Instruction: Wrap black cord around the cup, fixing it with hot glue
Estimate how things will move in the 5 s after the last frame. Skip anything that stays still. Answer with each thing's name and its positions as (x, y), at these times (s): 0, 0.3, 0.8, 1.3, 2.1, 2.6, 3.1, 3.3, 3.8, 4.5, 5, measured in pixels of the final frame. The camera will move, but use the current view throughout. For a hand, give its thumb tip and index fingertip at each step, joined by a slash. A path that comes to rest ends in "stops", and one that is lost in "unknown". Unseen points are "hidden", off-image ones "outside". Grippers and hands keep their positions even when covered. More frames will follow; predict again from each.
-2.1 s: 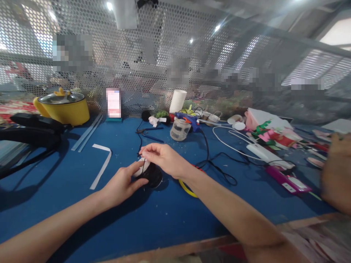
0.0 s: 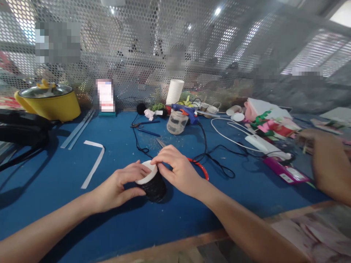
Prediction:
white cup wrapped in black cord: (152, 183) (150, 181) (150, 182) (149, 181) (148, 178) (147, 176) (146, 175) (146, 174) (147, 175) (152, 181) (143, 166)
black cord: (138, 147) (137, 147) (141, 145) (142, 145) (137, 140) stops
blue hot glue gun: (186, 112) (186, 112) (186, 112) (186, 112) (186, 112) (186, 112) (184, 111) (184, 111) (178, 115) (160, 118) (171, 154)
left hand: (146, 192)/(150, 192) (146, 188)/(148, 180) (146, 182)/(148, 180) (146, 181)/(146, 182) (144, 179)/(143, 185) (143, 176)/(142, 182) (142, 175)/(141, 181) (141, 175)/(140, 182) (142, 175)/(142, 181) (145, 180)/(140, 186) (139, 167)/(134, 175)
right hand: (160, 162)/(151, 166) (157, 164)/(148, 166) (157, 165)/(145, 163) (156, 168)/(145, 165) (157, 158)/(160, 157) (159, 154)/(164, 160) (186, 107)/(191, 114) (183, 114)/(185, 117) (173, 124)/(170, 127) (154, 130)/(154, 126) (163, 167)/(165, 170)

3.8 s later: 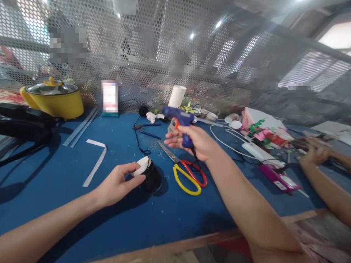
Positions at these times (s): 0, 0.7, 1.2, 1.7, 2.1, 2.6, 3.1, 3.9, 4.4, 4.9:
white cup wrapped in black cord: (150, 175) (154, 181) (145, 166) (143, 167) (143, 164) (143, 165) stops
blue hot glue gun: (182, 119) (165, 122) (174, 156) (168, 170) (166, 175) (166, 174) (168, 173) (168, 173) (171, 168) (172, 166)
left hand: (145, 175)/(145, 181) (147, 180)/(142, 186) (142, 168)/(137, 175) (142, 169)/(141, 171) (142, 172)/(143, 168) (142, 171)/(141, 171) (142, 171)/(142, 169) (143, 172)/(144, 169) (142, 172)/(144, 166) (141, 172)/(144, 166)
right hand: (176, 128)/(174, 130) (158, 132)/(158, 128) (166, 168)/(167, 172) (165, 177)/(168, 179) (165, 179)/(171, 185) (166, 181)/(172, 187) (166, 178)/(170, 183) (167, 180)/(170, 185) (168, 176)/(170, 178) (168, 173)/(169, 174)

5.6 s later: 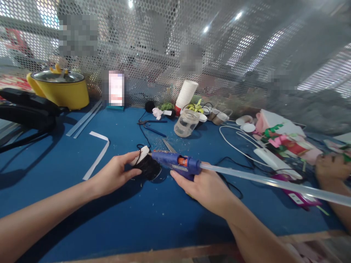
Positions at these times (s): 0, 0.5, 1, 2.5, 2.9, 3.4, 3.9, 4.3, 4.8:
black cord: (145, 136) (145, 136) (145, 136) (145, 136) (145, 136) (145, 136) (145, 136) (143, 135) (139, 140)
blue hot glue gun: (179, 162) (173, 171) (179, 160) (179, 160) (183, 154) (203, 115) (197, 114) stops
left hand: (142, 170)/(148, 160) (142, 170)/(147, 160) (142, 170)/(147, 160) (143, 170)/(149, 156) (143, 170)/(148, 158) (141, 169)/(147, 157) (140, 169)/(143, 152) (141, 171)/(147, 161) (143, 172)/(150, 156)
right hand: (173, 171)/(172, 171) (170, 178)/(173, 181) (173, 171)/(176, 175) (175, 169)/(171, 167) (175, 168)/(177, 173) (196, 119)/(197, 123) (200, 109)/(197, 120) (148, 135)/(155, 151) (147, 146)/(148, 152)

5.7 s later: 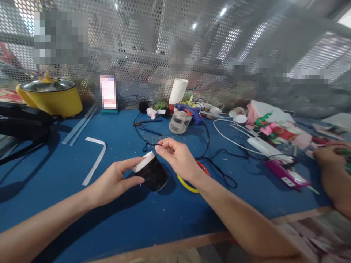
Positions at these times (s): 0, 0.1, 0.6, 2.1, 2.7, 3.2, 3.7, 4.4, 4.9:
white cup wrapped in black cord: (152, 172) (153, 172) (154, 172) (146, 173) (149, 171) (149, 168) (146, 164) stops
black cord: (145, 142) (146, 141) (145, 140) (140, 143) (138, 138) stops
blue hot glue gun: (189, 111) (189, 111) (189, 111) (189, 111) (189, 111) (189, 106) (182, 138) (177, 154) (173, 164)
left hand: (145, 178)/(151, 160) (145, 178)/(151, 160) (144, 178)/(151, 161) (145, 173)/(144, 178) (143, 169)/(142, 178) (141, 169)/(141, 177) (140, 165)/(141, 173) (140, 164)/(142, 171) (140, 164)/(143, 170)
right hand: (156, 148)/(160, 153) (155, 148)/(160, 153) (155, 146)/(154, 152) (148, 157)/(149, 162) (190, 100)/(192, 105) (183, 109)/(184, 114) (176, 149)/(174, 153) unknown

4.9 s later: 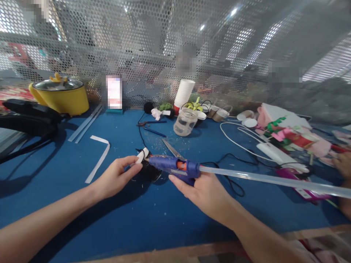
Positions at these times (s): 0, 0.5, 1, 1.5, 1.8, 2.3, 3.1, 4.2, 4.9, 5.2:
blue hot glue gun: (177, 166) (179, 163) (177, 165) (179, 163) (179, 163) (180, 163) (183, 160) (176, 166) (182, 156) (182, 156)
left hand: (143, 164)/(145, 170) (145, 164)/(152, 160) (144, 165)/(152, 159) (144, 165)/(149, 164) (143, 165)/(145, 170) (141, 165)/(138, 173) (142, 165)/(140, 173) stops
right hand: (172, 173)/(171, 170) (173, 173)/(176, 178) (173, 174)/(176, 178) (173, 173)/(174, 174) (172, 174)/(175, 178) (173, 172)/(177, 179) (175, 170)/(191, 185) (170, 176)/(171, 177) (176, 167)/(192, 185) (176, 168)/(193, 185)

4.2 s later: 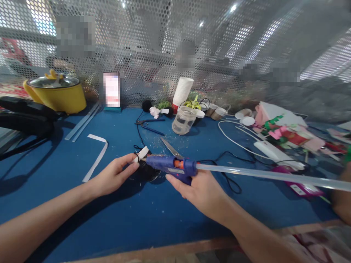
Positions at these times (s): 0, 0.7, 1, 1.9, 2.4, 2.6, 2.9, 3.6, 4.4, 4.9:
white cup wrapped in black cord: (148, 167) (148, 166) (148, 165) (147, 167) (148, 165) (148, 165) (148, 165) (147, 166) (145, 173) (149, 169)
black cord: (140, 136) (140, 136) (140, 136) (140, 136) (140, 136) (140, 136) (140, 136) (140, 136) (137, 137) (138, 143)
blue hot glue gun: (173, 165) (179, 156) (179, 155) (173, 165) (179, 154) (179, 153) (182, 148) (193, 110) stops
left hand: (139, 163)/(139, 171) (138, 165)/(138, 172) (138, 165)/(139, 172) (138, 164)/(140, 170) (138, 165)/(139, 172) (138, 165)/(139, 172) (138, 164)/(140, 170) (138, 165)/(140, 171) (140, 170)/(145, 172) (140, 170)/(145, 171)
right hand: (167, 175)/(168, 176) (173, 166)/(189, 183) (173, 167)/(190, 183) (167, 175)/(173, 184) (173, 166)/(187, 181) (173, 164)/(184, 178) (174, 159)/(178, 166) (190, 108)/(190, 117) (126, 156)/(136, 163) (144, 141)/(144, 152)

